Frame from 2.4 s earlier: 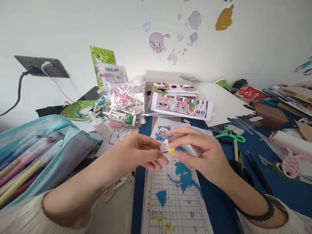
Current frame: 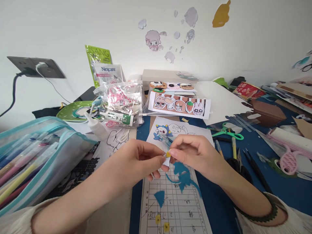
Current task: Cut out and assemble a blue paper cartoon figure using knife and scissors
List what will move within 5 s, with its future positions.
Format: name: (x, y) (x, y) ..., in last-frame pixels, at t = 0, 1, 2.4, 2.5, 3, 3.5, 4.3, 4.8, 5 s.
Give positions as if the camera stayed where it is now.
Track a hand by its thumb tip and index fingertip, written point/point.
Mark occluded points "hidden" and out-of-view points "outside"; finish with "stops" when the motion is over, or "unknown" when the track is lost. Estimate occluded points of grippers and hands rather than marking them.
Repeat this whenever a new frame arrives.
white paper template cutout: (167, 161) (167, 161) (166, 150) (167, 151) (169, 154) (168, 157) stops
small yellow paper piece: (168, 155) (168, 153) (173, 144) (171, 145) (169, 148) (169, 152) stops
left hand: (167, 161)/(170, 168) (171, 158)/(171, 169) (170, 153)/(170, 160) (169, 153)/(172, 160) (172, 155)/(176, 163) (169, 157)/(175, 164) (171, 155)/(171, 168) (173, 154)/(172, 166) (171, 154)/(172, 166)
right hand: (167, 150)/(171, 157) (171, 145)/(167, 154) (172, 141)/(173, 144) (171, 143)/(173, 146) (169, 147)/(172, 147) (170, 151)/(170, 151) (169, 152)/(170, 154) (172, 148)/(167, 148) (173, 149)/(167, 149)

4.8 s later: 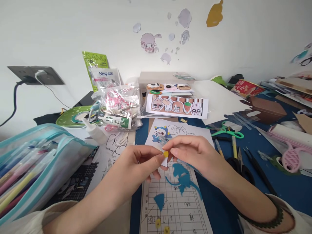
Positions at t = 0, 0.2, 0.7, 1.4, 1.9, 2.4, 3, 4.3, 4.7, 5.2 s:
white paper template cutout: (165, 161) (164, 162) (168, 164) (167, 160) (167, 165) (168, 164) (168, 165) (169, 165) stops
small yellow paper piece: (166, 154) (166, 155) (169, 156) (174, 149) (169, 159) (169, 157) (169, 157) (168, 160) stops
left hand: (170, 156)/(169, 168) (168, 156)/(169, 168) (170, 157)/(171, 173) (171, 161)/(170, 172) (170, 160)/(167, 175) (172, 159)/(166, 176) (172, 159)/(168, 176) (173, 162)/(171, 178) stops
right hand: (169, 151)/(163, 151) (170, 151)/(163, 152) (172, 157)/(164, 155) (174, 150)/(170, 150) (169, 159)/(159, 157) (169, 158)/(164, 152) (168, 156)/(166, 153) (164, 157)/(174, 162) (164, 157)/(174, 162) (164, 160)/(174, 164)

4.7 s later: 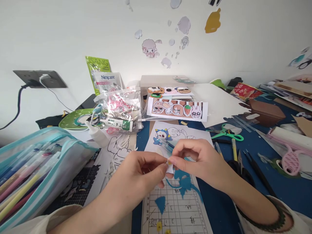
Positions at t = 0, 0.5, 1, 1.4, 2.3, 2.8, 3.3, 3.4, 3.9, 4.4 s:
white paper template cutout: (170, 168) (170, 170) (169, 171) (170, 171) (169, 168) hidden hidden hidden (170, 167) (165, 153)
small yellow paper piece: (169, 162) (170, 163) (171, 163) (171, 164) (170, 162) (174, 170) (175, 176) (175, 175) (170, 159) (181, 145)
left hand: (174, 164)/(172, 180) (175, 165)/(173, 180) (174, 165)/(174, 179) (178, 168)/(177, 180) (169, 166)/(170, 182) (166, 177)/(171, 169) (160, 184)/(169, 178) (162, 182)/(172, 177) (175, 160)/(171, 180) (171, 157)/(168, 162)
right hand: (166, 160)/(175, 165) (165, 163)/(175, 167) (170, 158)/(170, 161) (170, 157)/(170, 160) (171, 164)/(172, 164) (174, 169)/(176, 171) (174, 171)/(179, 178) (175, 172)/(179, 176) (168, 159)/(173, 160) (180, 145)/(184, 151)

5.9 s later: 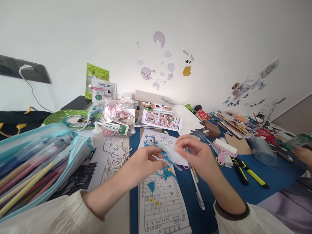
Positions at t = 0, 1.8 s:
right hand: (176, 144)/(177, 147) (172, 169)/(169, 172)

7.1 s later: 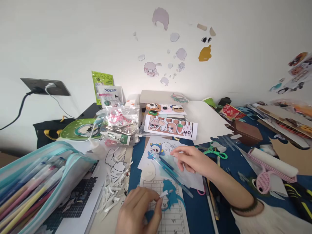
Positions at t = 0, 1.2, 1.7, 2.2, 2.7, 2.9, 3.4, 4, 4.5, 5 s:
white paper template cutout: (164, 194) (152, 189) (150, 187) (148, 185) (147, 183) (152, 182) (150, 181) (149, 179) (145, 179) (142, 178)
light blue gel pen: (175, 179) (176, 182) (188, 185) (187, 200) (190, 195) stops
teal and clear gel pen: (167, 166) (159, 164) (172, 157) (175, 161) (176, 164) (176, 166) (177, 170) (176, 167) stops
left hand: (157, 196)/(158, 204) (145, 196)/(151, 195) (144, 196)/(149, 195) (143, 192)/(146, 194) (143, 189)/(146, 188) (145, 188)/(152, 185) (141, 191)/(152, 179) (143, 186)/(149, 176) (139, 185)/(145, 176) (138, 187)/(142, 183)
right hand: (173, 154)/(170, 157) (160, 168)/(163, 164) (175, 157)/(177, 154) (170, 187)/(164, 167) (171, 179)/(165, 159) (174, 179)/(166, 159) (177, 178)/(170, 158) (203, 158)/(202, 160) (199, 155)/(197, 156) (196, 155)/(195, 157)

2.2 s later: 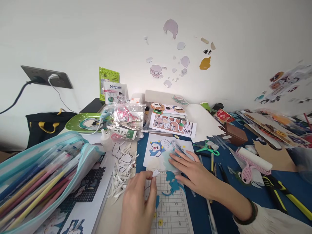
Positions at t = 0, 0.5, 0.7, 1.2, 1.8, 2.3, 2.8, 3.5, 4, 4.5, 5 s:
white paper template cutout: (156, 173) (155, 171) (159, 170) (158, 170) (156, 168) (152, 168) (150, 167) (147, 179) (130, 167) (157, 161) (157, 158)
teal and clear gel pen: (181, 151) (182, 154) (183, 155) (184, 158) (185, 154) stops
left hand: (153, 178)/(155, 180) (151, 176)/(154, 176) (154, 175)/(159, 173) (149, 178)/(158, 168) (151, 174)/(156, 166) (148, 173)/(152, 166) (147, 174)/(150, 172) (148, 183)/(146, 193) (136, 176)/(127, 183) (160, 162)/(155, 171) (159, 163)/(156, 168)
right hand: (174, 176)/(167, 160) (174, 170)/(168, 153) (176, 170)/(169, 153) (179, 170)/(172, 153) (201, 152)/(200, 155) (197, 151)/(195, 152) (195, 150)/(194, 152) (185, 163)/(186, 166) (179, 151)/(183, 156) (180, 162)/(179, 164) (180, 188)/(180, 187)

